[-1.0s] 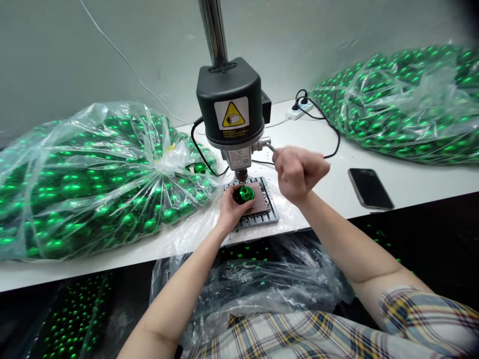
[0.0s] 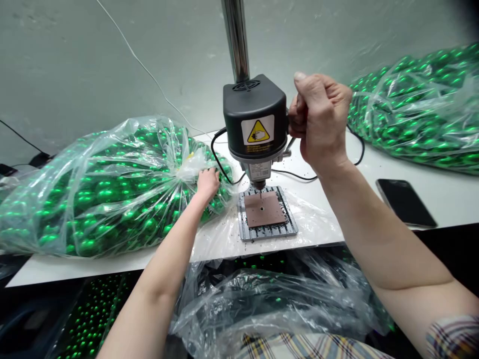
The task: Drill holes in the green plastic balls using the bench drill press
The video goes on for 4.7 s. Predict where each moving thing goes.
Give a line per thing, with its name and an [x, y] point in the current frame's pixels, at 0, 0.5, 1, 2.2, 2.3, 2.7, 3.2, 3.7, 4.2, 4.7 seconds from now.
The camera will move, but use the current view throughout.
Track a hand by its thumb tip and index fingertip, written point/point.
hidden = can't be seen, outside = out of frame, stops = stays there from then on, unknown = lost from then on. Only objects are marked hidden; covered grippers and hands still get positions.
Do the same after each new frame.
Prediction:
drill press lever with red knob: [300, 120] [302, 118] [302, 119] [303, 120] [309, 127] [310, 162] [307, 177] [300, 120] stops
shiny green ball: [218, 174] [217, 173] [244, 204] [263, 203] [263, 202] [263, 202] [264, 202] [259, 219] hidden hidden
left hand: [218, 174]/[219, 175] [221, 177]/[219, 169] [236, 197]/[237, 195] [270, 210]/[259, 196] [269, 209]/[259, 196] [270, 210]/[259, 196] [270, 210]/[259, 196] [268, 232]/[260, 218] [229, 188]/[233, 192] unknown
right hand: [303, 57]/[305, 111] [315, 51]/[304, 109] [313, 52]/[307, 109] [309, 60]/[312, 114] [312, 73]/[315, 126] [311, 145]/[322, 174] [301, 187]/[316, 199] [300, 68]/[308, 108] [298, 78]/[304, 110] [291, 71]/[306, 110]

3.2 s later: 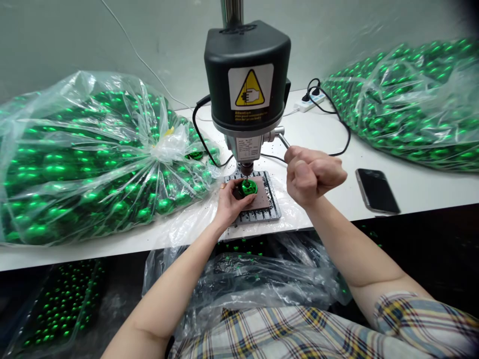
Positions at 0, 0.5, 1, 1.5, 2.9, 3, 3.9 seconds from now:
drill press lever with red knob: [298, 160] [298, 89] [299, 91] [302, 88] [300, 85] [300, 85] [307, 131]
shiny green ball: [249, 187] [243, 206] hidden hidden hidden hidden hidden
left hand: [255, 196]/[244, 181] [251, 218]/[244, 204] [212, 171]/[216, 176] unknown
right hand: [292, 170]/[304, 185] [310, 6]/[313, 68] [306, 23]/[308, 71] [300, 2]/[310, 72] outside/[314, 67] outside/[314, 66] [321, 76]/[313, 140]

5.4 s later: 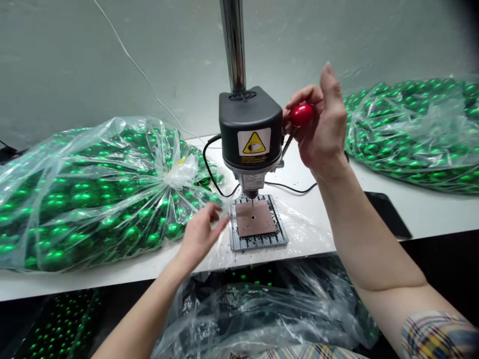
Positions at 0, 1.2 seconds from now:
drill press lever with red knob: [297, 122] [310, 132]
left hand: [230, 219]/[222, 215] [214, 177]/[212, 164]
right hand: [323, 67]/[291, 109] [263, 161]/[263, 156]

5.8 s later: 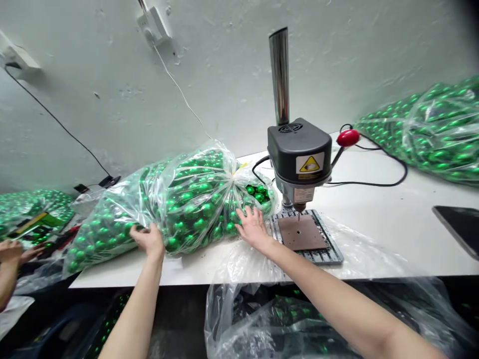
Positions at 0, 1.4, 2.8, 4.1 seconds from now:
clear bag of green balls: [168, 207] [164, 210] [194, 207] [194, 207]
right hand: [234, 225]/[236, 214] [249, 213]/[256, 206] [399, 114]/[378, 118] [332, 119]/[332, 136]

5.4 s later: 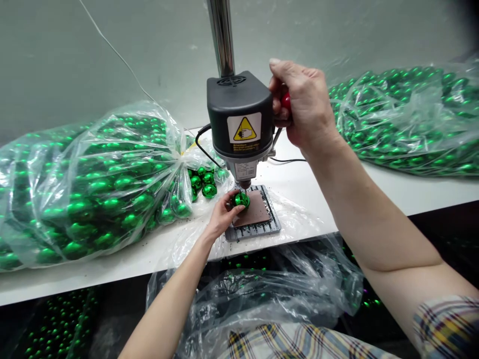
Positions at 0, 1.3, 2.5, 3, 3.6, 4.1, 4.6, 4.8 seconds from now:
drill press lever with red knob: [284, 110] [299, 161] [291, 124] stops
shiny green ball: [242, 201] [248, 204] [248, 287] hidden hidden hidden hidden hidden
shiny green ball: [210, 190] [210, 190] [210, 190] [210, 188] [236, 199] [246, 202] stops
left hand: [246, 207]/[241, 192] [255, 212]/[249, 194] [260, 297]/[255, 268] [217, 187]/[207, 180] [241, 202]/[228, 195] [251, 211]/[243, 196] [256, 209]/[244, 196] [255, 211]/[244, 197]
right hand: [263, 53]/[273, 92] [295, 138]/[306, 181] [281, 85]/[297, 119] [283, 84]/[295, 120] [280, 64]/[298, 117] [285, 57]/[298, 120] [278, 66]/[299, 120] [286, 66]/[299, 121]

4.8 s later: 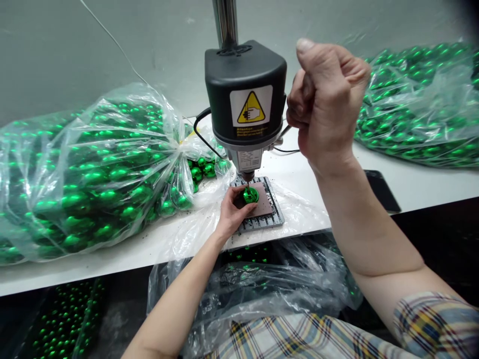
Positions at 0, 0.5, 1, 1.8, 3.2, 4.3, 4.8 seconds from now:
drill press lever with red knob: [301, 104] [305, 154] [303, 161] [297, 101] [303, 98] [307, 153] [300, 166]
left hand: [257, 204]/[245, 190] [258, 204]/[245, 191] [258, 203]/[246, 190] [211, 170]/[211, 163] [250, 197]/[242, 185] [256, 204]/[247, 187] [257, 204]/[247, 187]
right hand: [311, 11]/[315, 99] [308, 141]/[318, 176] [303, 143]/[310, 179] [287, 36]/[309, 91] [297, 6]/[311, 88] [306, 139]/[318, 172] [299, 156]/[313, 183]

